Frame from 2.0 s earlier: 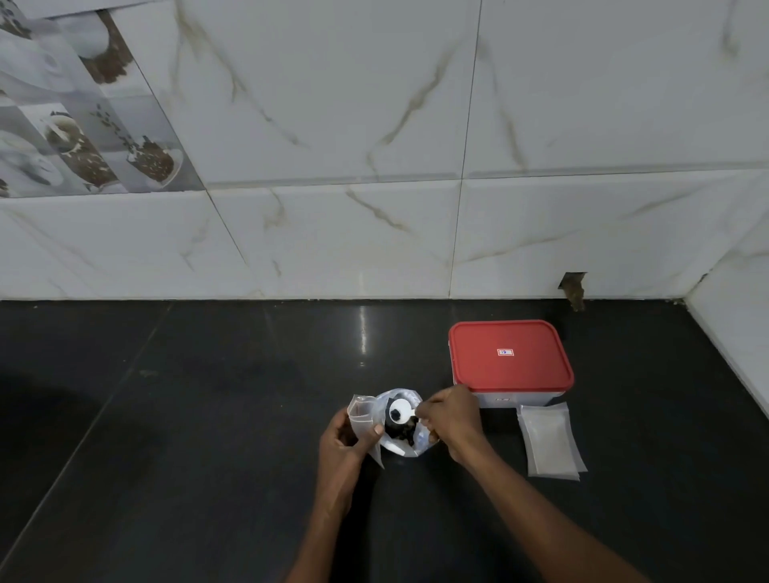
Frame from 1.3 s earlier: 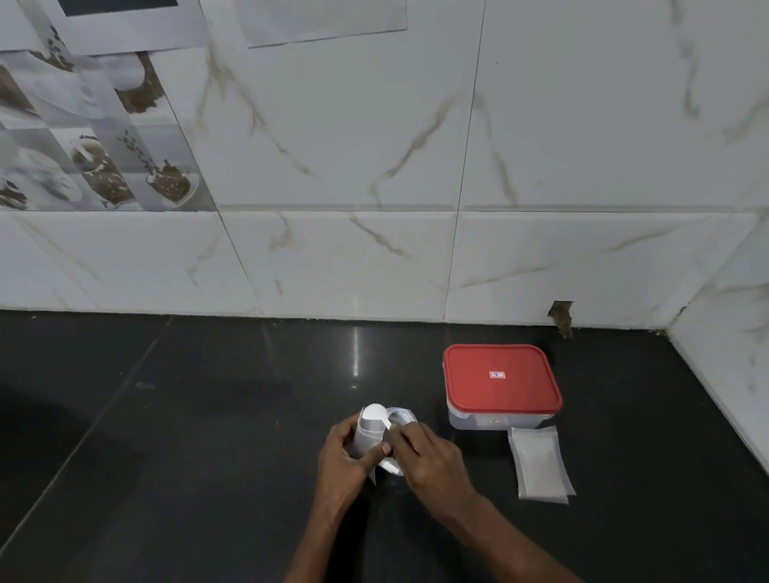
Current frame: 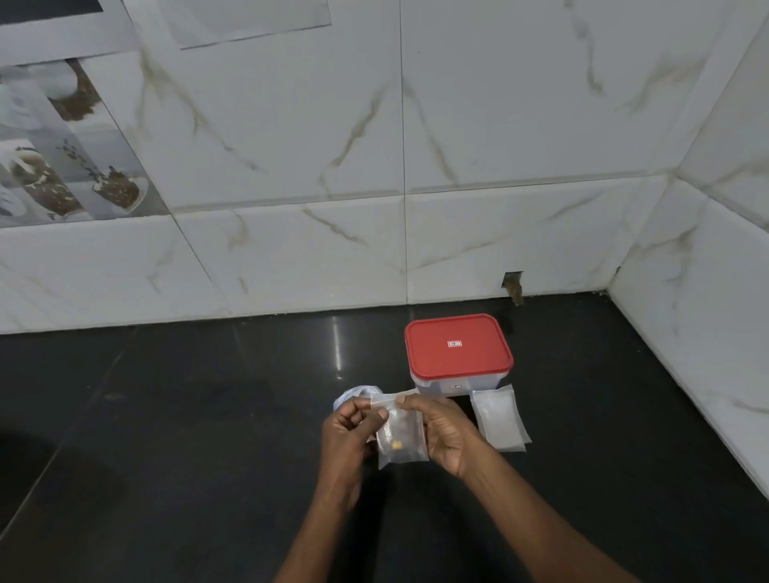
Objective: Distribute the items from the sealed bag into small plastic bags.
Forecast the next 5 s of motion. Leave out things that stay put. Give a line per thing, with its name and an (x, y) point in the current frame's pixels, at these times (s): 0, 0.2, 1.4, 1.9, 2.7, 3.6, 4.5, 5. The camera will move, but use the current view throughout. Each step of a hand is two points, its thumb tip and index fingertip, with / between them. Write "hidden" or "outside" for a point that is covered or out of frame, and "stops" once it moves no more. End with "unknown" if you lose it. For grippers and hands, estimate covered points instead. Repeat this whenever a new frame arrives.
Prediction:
small clear zip bag: (400, 430) (408, 431) (446, 435) (439, 442) (425, 435) (443, 432) (449, 413) (443, 420)
left hand: (386, 414)/(386, 407) (389, 414)/(391, 415) (426, 417)/(431, 416) (427, 422)/(427, 422) (415, 415)/(415, 414) (421, 419)/(418, 427) (429, 431)/(434, 427) (468, 464)/(454, 433)
right hand: (396, 406)/(392, 405) (403, 406)/(400, 404) (433, 413)/(431, 414) (436, 419)/(432, 421) (430, 412)/(427, 412) (449, 411)/(447, 415) (510, 411)/(509, 402) (509, 411)/(510, 410)

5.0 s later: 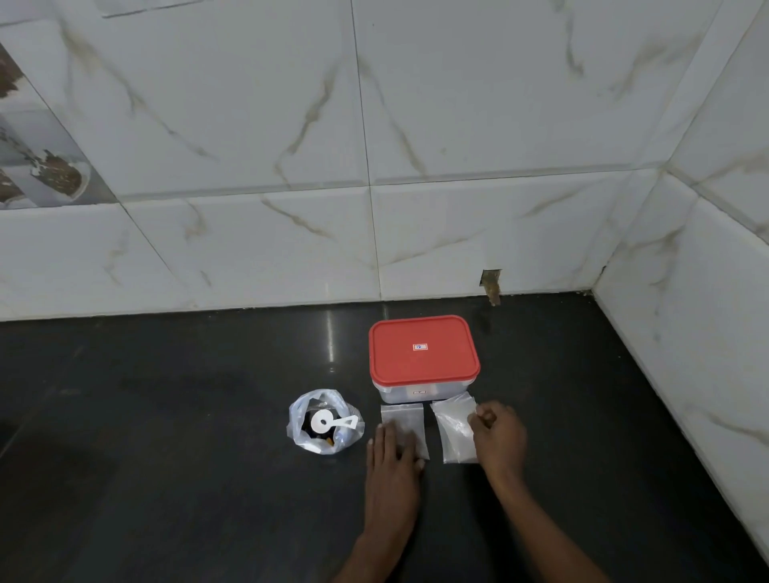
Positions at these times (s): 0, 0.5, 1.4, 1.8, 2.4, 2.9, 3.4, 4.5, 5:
white plastic measuring scoop: (328, 421) (328, 421) (328, 421) (328, 421) (326, 415) (323, 411) (315, 419) (319, 412) (294, 414)
small clear zip bag: (455, 427) (404, 437) (316, 437) (255, 421) (257, 437) (270, 452) (270, 447) (274, 446) (276, 439)
left hand: (427, 474)/(416, 441) (396, 423)/(394, 421) (345, 451)/(335, 391) (302, 427)/(282, 389) (289, 437)/(278, 420) (295, 445)/(298, 435) (298, 444)/(298, 431) (305, 445)/(300, 430) (312, 437)/(294, 418)
right hand: (473, 420)/(474, 419) (420, 438)/(422, 436) (358, 404)/(350, 406) (322, 388)/(319, 381) (344, 419)/(344, 417) (331, 468)/(326, 439) (335, 416)/(336, 420) (341, 412)/(343, 416) (313, 434)/(313, 433)

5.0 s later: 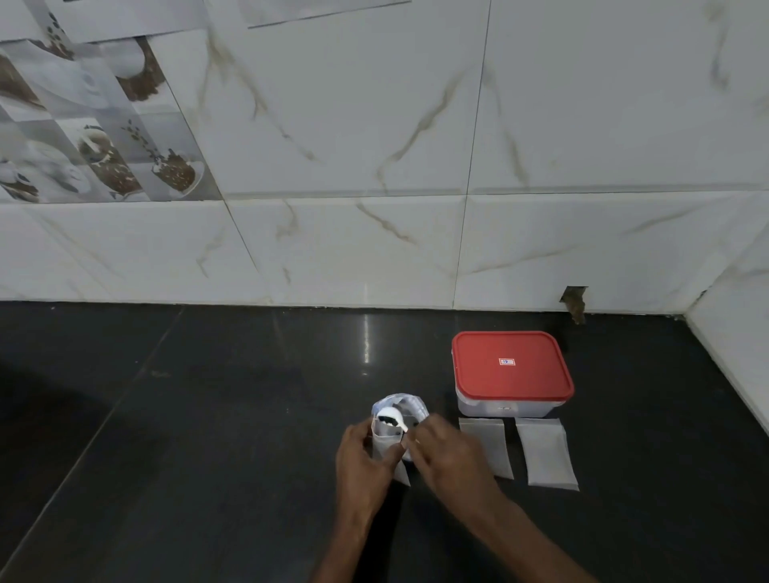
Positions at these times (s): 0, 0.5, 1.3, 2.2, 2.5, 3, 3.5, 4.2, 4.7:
white plastic measuring scoop: (392, 420) (407, 408) (396, 425) (395, 415) (391, 422) (403, 425) (409, 418) (382, 402) (402, 423)
small clear zip bag: (388, 445) (384, 444) (376, 454) (363, 445) (364, 447) (369, 438) (358, 436) (372, 430) (365, 465)
left hand: (402, 444)/(387, 423) (399, 446)/(382, 432) (388, 450)/(387, 434) (369, 437)/(381, 429) (374, 438)/(384, 430) (381, 431)/(390, 424) (378, 439)/(375, 423) (389, 432)/(381, 421) (378, 451)/(383, 451)
right hand: (410, 442)/(412, 442) (429, 424)/(426, 425) (410, 430)/(410, 441) (400, 463)/(399, 456) (416, 424)/(407, 429) (414, 439)/(413, 449) (441, 420)/(430, 418) (414, 434)/(406, 423) (415, 459)/(409, 444)

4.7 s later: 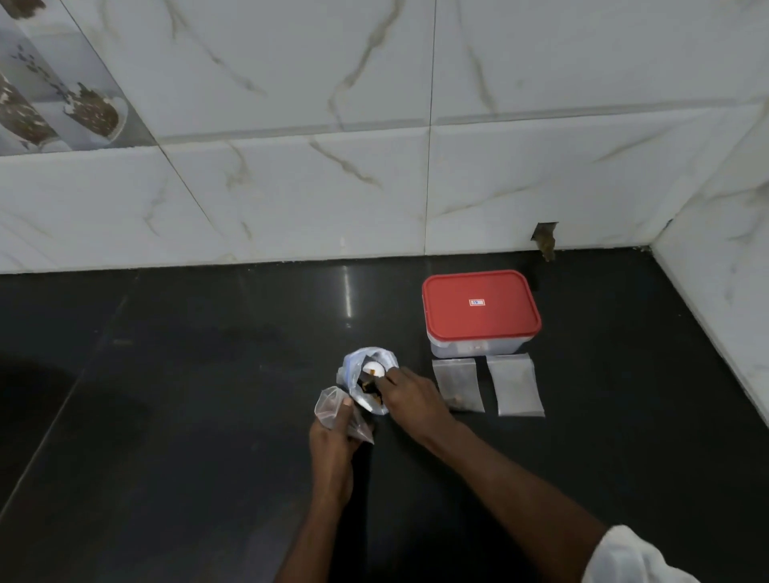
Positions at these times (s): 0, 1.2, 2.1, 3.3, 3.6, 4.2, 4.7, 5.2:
white plastic measuring scoop: (374, 370) (343, 390) (379, 372) stops
small clear zip bag: (340, 414) (341, 404) (342, 404) (404, 403) (409, 410) (413, 432) (441, 436) (451, 418)
left hand: (351, 399)/(357, 398) (359, 404)/(351, 390) (357, 402)/(350, 401) (404, 424)/(402, 407) (397, 414)/(398, 412) (398, 410)/(400, 413) (420, 416)/(423, 420) (427, 408)/(424, 410)
right hand: (389, 403)/(382, 390) (377, 413)/(368, 404) (402, 380)/(398, 374) (406, 399)/(411, 358) (417, 392)/(415, 385) (410, 410)/(408, 410) (427, 411)/(425, 414) (451, 403)/(448, 400)

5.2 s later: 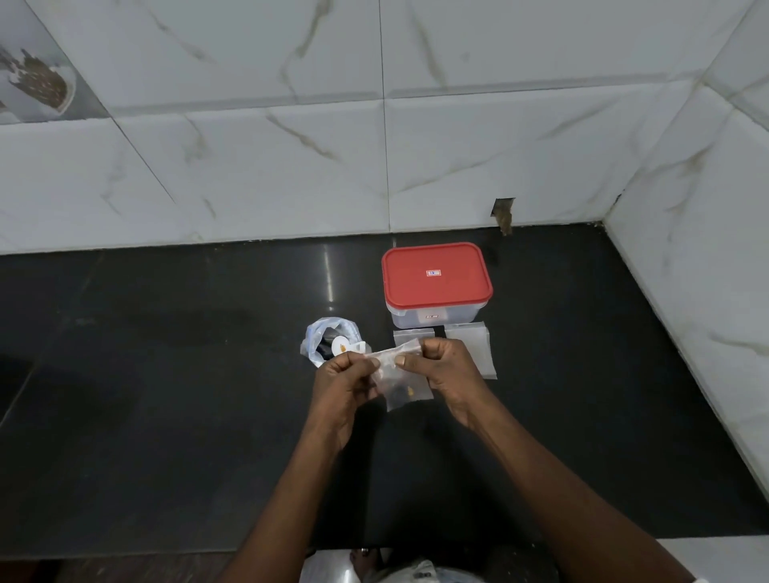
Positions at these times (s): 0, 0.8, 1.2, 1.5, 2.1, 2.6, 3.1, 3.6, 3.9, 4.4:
small clear zip bag: (401, 375) (395, 400) (394, 411) (403, 407) (406, 386) (401, 379) (392, 385) (398, 374) (401, 370) (411, 338)
left hand: (380, 367)/(376, 369) (390, 377)/(391, 369) (394, 380)/(391, 369) (397, 376)/(385, 352) (395, 370)/(386, 350) (388, 366)/(372, 337) (386, 366)/(376, 333) (393, 370)/(389, 342) (396, 370)/(391, 336) (394, 342)/(382, 319)
right hand: (401, 360)/(399, 358) (407, 367)/(404, 364) (404, 373)/(399, 375) (401, 370)/(396, 375) (404, 364)/(398, 370) (408, 356)/(404, 361) (394, 364)/(394, 364) (402, 363)/(399, 365) (401, 367)/(400, 370) (425, 354)/(421, 355)

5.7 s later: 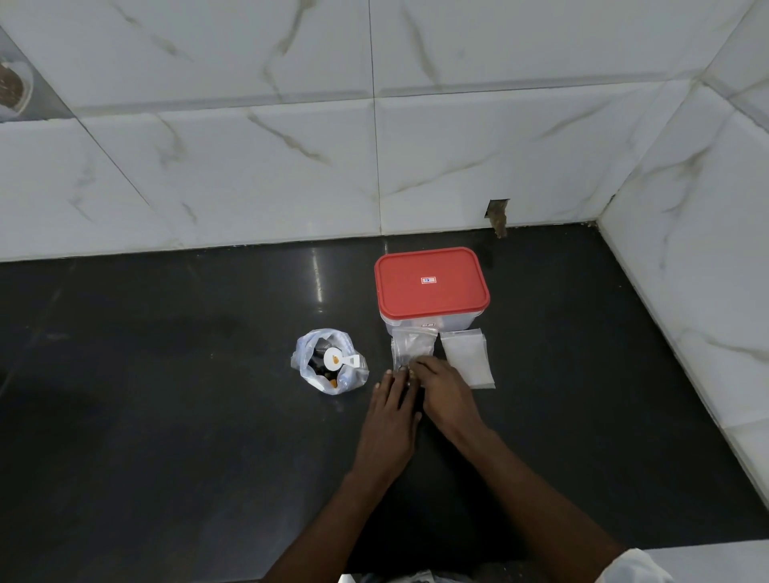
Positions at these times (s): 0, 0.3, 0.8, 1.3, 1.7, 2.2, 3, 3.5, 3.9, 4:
small clear zip bag: (469, 358) (469, 358) (469, 358) (462, 358) (433, 379) (409, 385) (401, 387) (382, 367) (344, 368) (336, 369)
left hand: (415, 410)/(412, 376) (418, 408)/(408, 366) (422, 408)/(413, 366) (419, 402)/(414, 370) (414, 352)/(409, 346) (397, 359)/(396, 342) (389, 376)/(385, 344) (405, 386)/(369, 331) (369, 375)/(337, 337) (361, 371)/(335, 339)
right hand: (427, 385)/(412, 368) (423, 387)/(414, 363) (479, 357)/(488, 340) (481, 350)/(478, 336) (440, 367)/(441, 356) (406, 371)/(401, 366) (413, 368)/(410, 377) (404, 349)/(395, 349) (362, 343)/(356, 346) (353, 341)/(347, 343)

